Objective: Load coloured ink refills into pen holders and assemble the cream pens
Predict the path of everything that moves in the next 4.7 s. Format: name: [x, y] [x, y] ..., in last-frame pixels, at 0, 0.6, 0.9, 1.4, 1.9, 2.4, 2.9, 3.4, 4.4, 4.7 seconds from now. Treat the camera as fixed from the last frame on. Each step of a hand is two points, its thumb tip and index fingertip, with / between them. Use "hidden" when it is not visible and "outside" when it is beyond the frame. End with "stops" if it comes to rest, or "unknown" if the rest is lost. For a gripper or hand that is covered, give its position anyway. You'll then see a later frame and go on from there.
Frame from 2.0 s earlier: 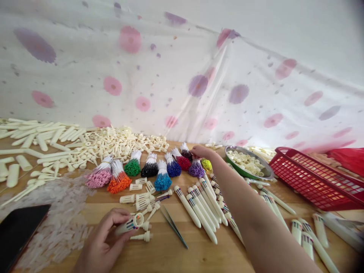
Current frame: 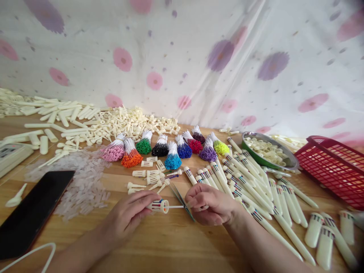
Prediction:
cream slotted pen holder: [159, 206] [159, 206] [158, 206] [153, 204] [154, 207] [156, 209] [155, 210] [156, 212] stops
teal tweezers: [183, 202] [183, 202] [183, 202] [178, 185] [177, 202] [175, 207] [175, 207] [177, 207] stops
dark brown ink refill: [185, 207] [167, 206] hidden hidden hidden hidden hidden hidden hidden hidden
left hand: [147, 209]/[158, 197] [147, 208]/[159, 198] [147, 208]/[158, 198] [143, 206]/[152, 196] [142, 209]/[155, 199] [143, 210]/[157, 200] [143, 213]/[158, 202] [145, 213]/[160, 204] stops
right hand: [191, 205]/[205, 209] [169, 204]/[179, 216] [176, 189]/[180, 209] [185, 192]/[183, 191] [190, 202]/[181, 201] [190, 208]/[180, 205] [193, 209]/[181, 202] [195, 209]/[182, 203] [192, 210]/[180, 205] [192, 216]/[181, 209]

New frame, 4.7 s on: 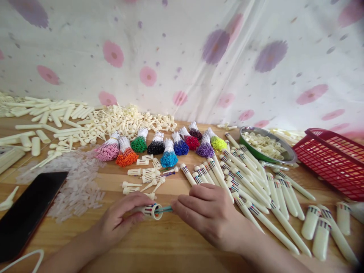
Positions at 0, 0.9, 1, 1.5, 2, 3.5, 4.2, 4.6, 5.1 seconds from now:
cream slotted pen holder: [152, 212] [146, 192] [146, 191] [145, 191] [146, 191] [155, 205] [155, 206] [155, 199] [157, 202]
teal tweezers: [168, 209] [183, 195] stops
purple ink refill: hidden hidden hidden hidden [211, 149] [184, 206] [180, 204] [178, 194] hidden
left hand: [142, 213]/[153, 204] [138, 199]/[143, 188] [138, 199]/[143, 187] [138, 198]/[142, 187] [139, 198]/[143, 186] [141, 208]/[153, 197] [142, 208]/[153, 197] [143, 208]/[154, 192] [148, 210]/[159, 195]
right hand: [184, 215]/[174, 208] [185, 180]/[190, 183] [197, 163]/[201, 169] [204, 145]/[208, 149] [211, 151]/[214, 156] [192, 204]/[203, 210] [189, 201]/[200, 207] [184, 187]/[192, 196] [170, 184]/[177, 203]

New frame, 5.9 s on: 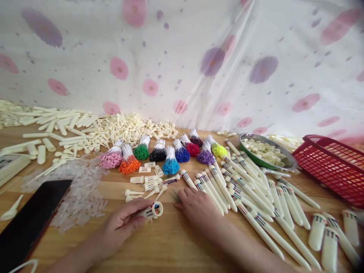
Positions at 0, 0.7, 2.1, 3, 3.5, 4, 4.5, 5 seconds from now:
cream slotted pen holder: [152, 212] [148, 211] [150, 203] [155, 204] [149, 230] [148, 240] [151, 238] [156, 234]
teal tweezers: [177, 197] [172, 212] [172, 203] [189, 201] [182, 216] [178, 234] [176, 230] [175, 229]
left hand: [144, 218]/[152, 204] [137, 208]/[142, 209] [140, 203]/[142, 202] [146, 207]/[153, 198] [144, 224]/[153, 236] [143, 230]/[151, 251] [145, 230]/[154, 248] [145, 235]/[157, 233]
right hand: [179, 204]/[183, 201] [181, 207]/[187, 219] [170, 199]/[178, 211] [183, 201]/[191, 205] [185, 217]/[183, 215] [180, 237]/[179, 232] [184, 235]/[181, 234] [182, 228]/[184, 231]

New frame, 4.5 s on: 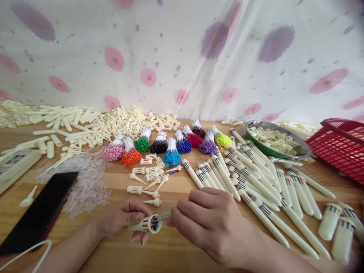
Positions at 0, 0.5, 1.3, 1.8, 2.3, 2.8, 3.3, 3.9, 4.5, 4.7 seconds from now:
cream slotted pen holder: [150, 224] [155, 221] [156, 222] [152, 229] [154, 230] [159, 220] stops
left hand: [143, 217]/[153, 233] [144, 221]/[157, 220] [144, 223]/[157, 217] [145, 221]/[159, 241] [146, 220]/[160, 237] [146, 223]/[159, 212] stops
right hand: [178, 222]/[177, 221] [178, 215]/[180, 218] [178, 212]/[181, 213] [179, 223]/[178, 220] [179, 228]/[178, 223] [179, 218]/[185, 223] [181, 216]/[183, 216] [177, 221]/[182, 224] stops

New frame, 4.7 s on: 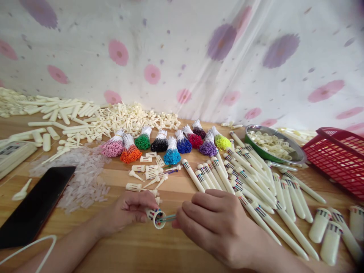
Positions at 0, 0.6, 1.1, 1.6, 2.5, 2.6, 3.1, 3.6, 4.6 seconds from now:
cream slotted pen holder: [156, 218] [155, 217] [156, 219] [157, 220] [148, 208] [148, 204] [152, 206] [152, 204] [153, 193]
teal tweezers: [170, 218] [170, 217] [170, 218] [169, 220] [174, 188] [173, 189] [182, 193] stops
left hand: [147, 220]/[157, 210] [147, 218]/[157, 209] [147, 219]/[157, 212] [147, 219]/[159, 214] [143, 212]/[149, 199] [141, 210]/[147, 197] [147, 210]/[153, 198] [149, 209]/[155, 198] [150, 196]/[154, 189]
right hand: [179, 220]/[183, 222] [179, 218]/[185, 223] [180, 220]/[182, 221] [178, 224]/[181, 224] [178, 187]/[182, 190] [176, 190]/[179, 192] [178, 218]/[169, 208] [171, 220]/[157, 218] [228, 134]/[230, 140]

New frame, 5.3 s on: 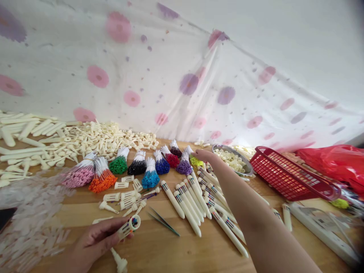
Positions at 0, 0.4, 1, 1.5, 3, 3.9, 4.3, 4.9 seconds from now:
cream slotted pen holder: [130, 226] [130, 227] [132, 227] [131, 225] [136, 239] [134, 238] [136, 236] [136, 231]
yellow ink refill: hidden hidden [194, 166] [163, 213] [157, 232] [150, 234] [145, 233] hidden
left hand: [123, 231]/[129, 221] [126, 233]/[131, 222] [120, 235]/[131, 220] [117, 235]/[130, 218] [119, 244]/[137, 228] [117, 245]/[134, 228] [120, 243]/[135, 227] [124, 238]/[137, 221]

